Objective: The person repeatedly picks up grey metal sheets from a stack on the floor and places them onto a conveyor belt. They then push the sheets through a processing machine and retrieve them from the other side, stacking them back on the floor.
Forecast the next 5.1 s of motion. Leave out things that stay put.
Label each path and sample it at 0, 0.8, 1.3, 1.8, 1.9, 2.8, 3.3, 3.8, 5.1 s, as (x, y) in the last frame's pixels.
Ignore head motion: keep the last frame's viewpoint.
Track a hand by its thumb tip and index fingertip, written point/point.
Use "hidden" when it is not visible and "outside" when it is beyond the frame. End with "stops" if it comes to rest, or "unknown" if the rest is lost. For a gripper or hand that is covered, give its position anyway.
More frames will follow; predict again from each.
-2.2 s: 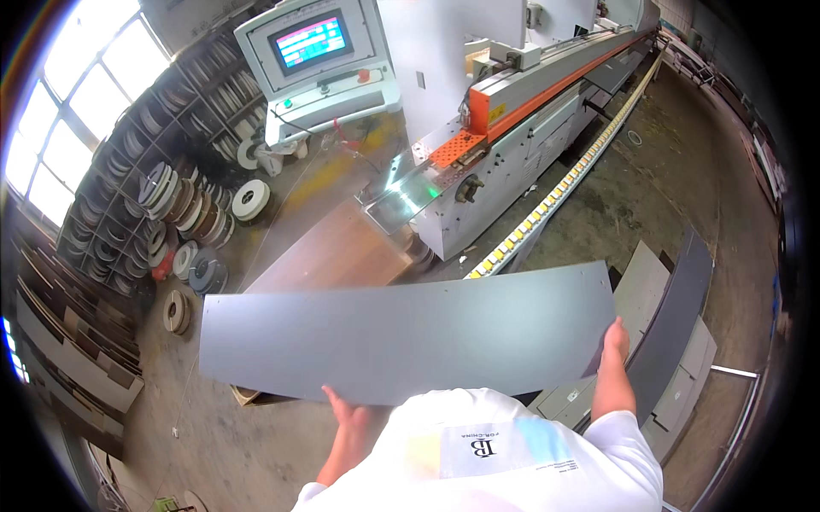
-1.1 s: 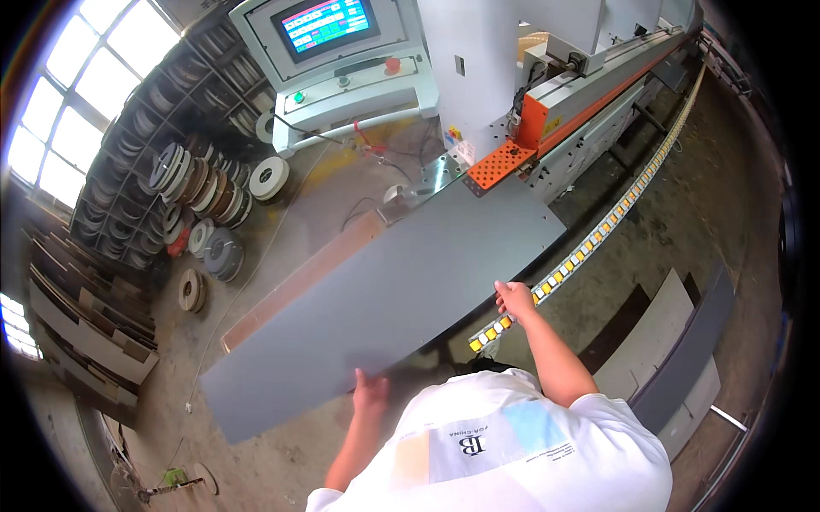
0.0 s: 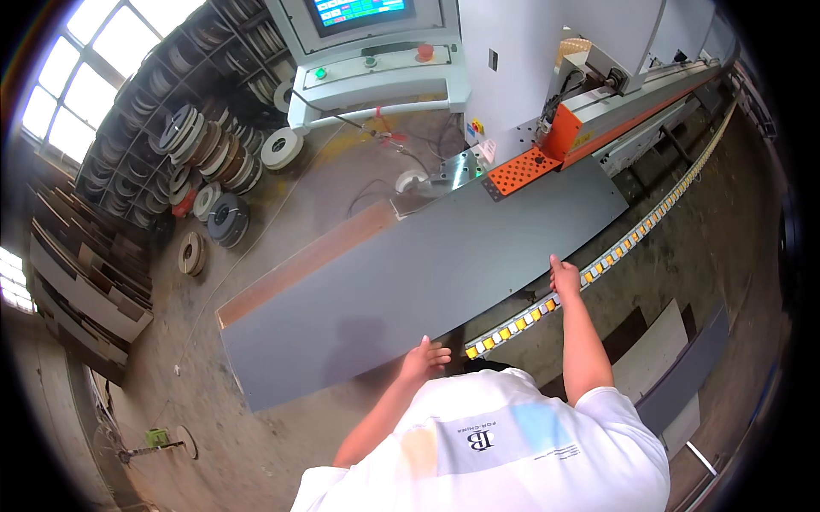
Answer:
long grey panel: (429, 271) (445, 267) (476, 256) (500, 255) (509, 251) (708, 125) stops
long grey panel: (685, 374) (685, 374) (685, 374) (685, 374) (685, 374) (685, 374) (685, 374) (605, 445) (588, 449)
left hand: (425, 338)/(442, 344) (315, 384)/(326, 390) (350, 368)/(359, 378) (391, 350)/(403, 361) (401, 346)/(412, 358) (476, 402)/(472, 410) (486, 447)/(482, 444) (495, 435)/(489, 433) (513, 434)/(507, 432)
right hand: (553, 255)/(552, 273) (479, 305)/(482, 321) (476, 341)/(475, 353) (514, 431)/(508, 439) (511, 446)/(504, 453) (508, 476)/(502, 477) (496, 485)/(489, 486) (514, 491)/(506, 490) (484, 495)/(480, 495)

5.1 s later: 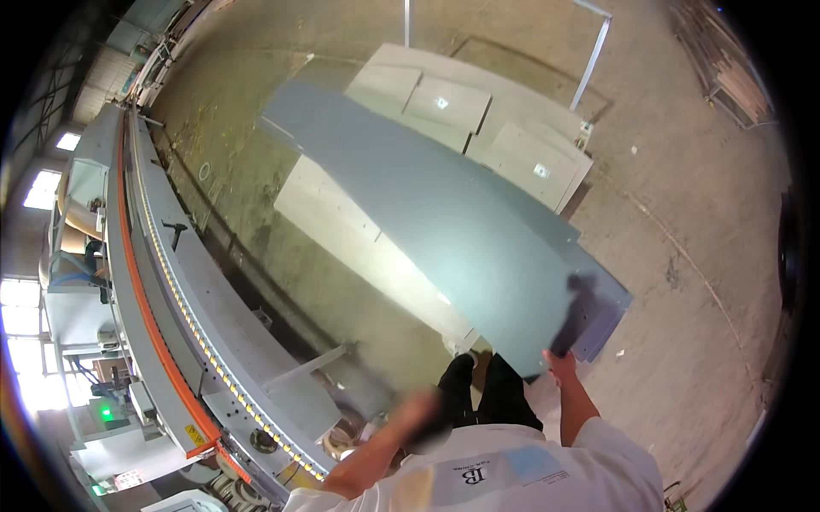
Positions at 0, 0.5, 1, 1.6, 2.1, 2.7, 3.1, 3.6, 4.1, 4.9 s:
long grey panel: (448, 237) (500, 294) (467, 314) (384, 454) (402, 494) outside outside outside outside outside
left hand: (434, 398)/(436, 401) (431, 285)/(442, 287) (398, 303)/(420, 291) (334, 481)/(330, 441) (421, 501)/(411, 511) outside outside outside outside outside/(381, 505)
right hand: (546, 353)/(552, 349) (653, 446)/(640, 445) (695, 434)/(687, 426) (645, 251)/(631, 248) (460, 212)/(445, 216) (297, 381)/(318, 369) (286, 428)/(283, 418) (324, 464)/(336, 458) (303, 465)/(312, 462) (272, 436)/(281, 434)

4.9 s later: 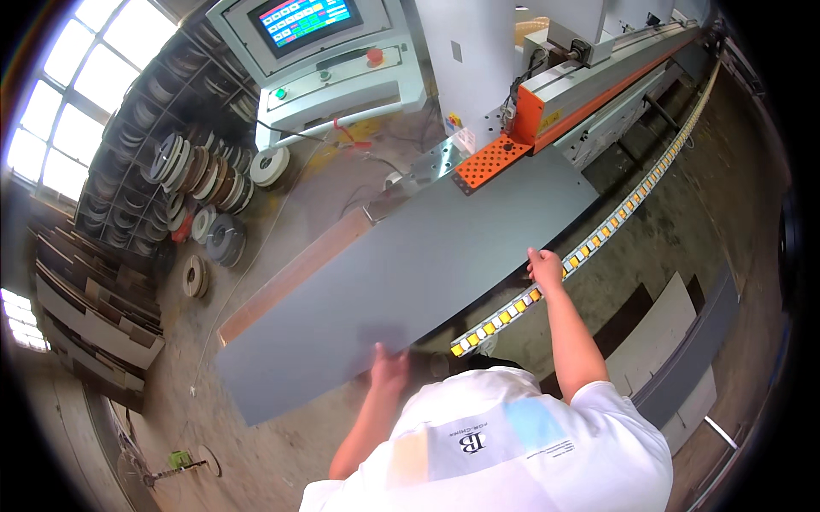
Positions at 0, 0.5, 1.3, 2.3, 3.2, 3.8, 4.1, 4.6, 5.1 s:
long grey panel: (410, 271) (432, 267) (434, 269) (480, 238) (678, 95) stops
long grey panel with white label: (692, 358) (692, 358) (692, 358) (692, 358) (692, 358) (623, 426) (618, 417) (614, 406) (599, 429)
left hand: (376, 345)/(392, 341) (428, 345)/(431, 348) (348, 384)/(333, 360) (425, 334)/(421, 316) (509, 393)/(515, 384) (485, 433)/(486, 427) (495, 422)/(496, 416) (505, 415)/(504, 409) (514, 419)/(514, 411)
right hand: (530, 249)/(532, 264) (507, 283)/(507, 289) (432, 326)/(435, 338) (504, 442)/(497, 446) (481, 474)/(476, 475) (525, 478)/(519, 477) (524, 473)/(516, 472) (525, 449)/(519, 452) (508, 474)/(504, 476)

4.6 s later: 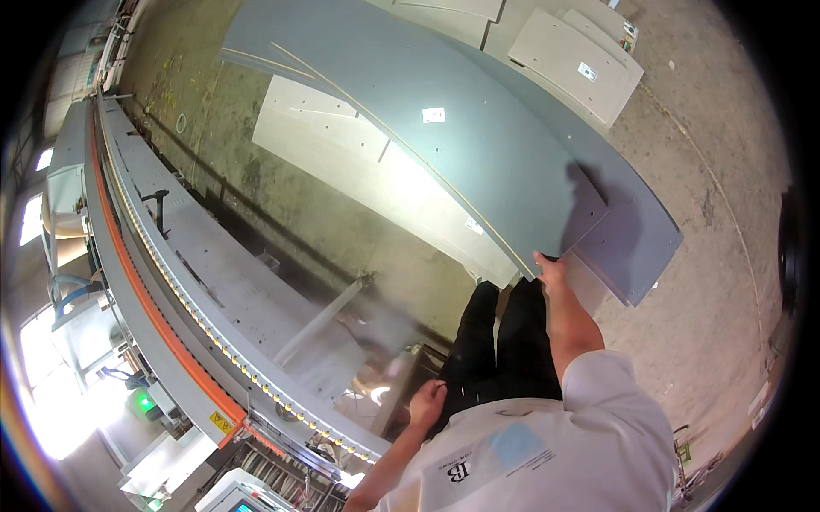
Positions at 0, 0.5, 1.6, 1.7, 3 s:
long grey panel with white label: (436, 128) (470, 150) (488, 262) (479, 273) (432, 480)
left hand: (445, 389)/(443, 385) (453, 372)/(449, 366) (399, 318)/(426, 288) (386, 336)/(415, 300) (492, 501)/(489, 488)
right hand: (536, 254)/(546, 249) (566, 293)/(577, 282) (733, 353)/(727, 339) (736, 342)/(732, 324) (335, 390)/(354, 368)

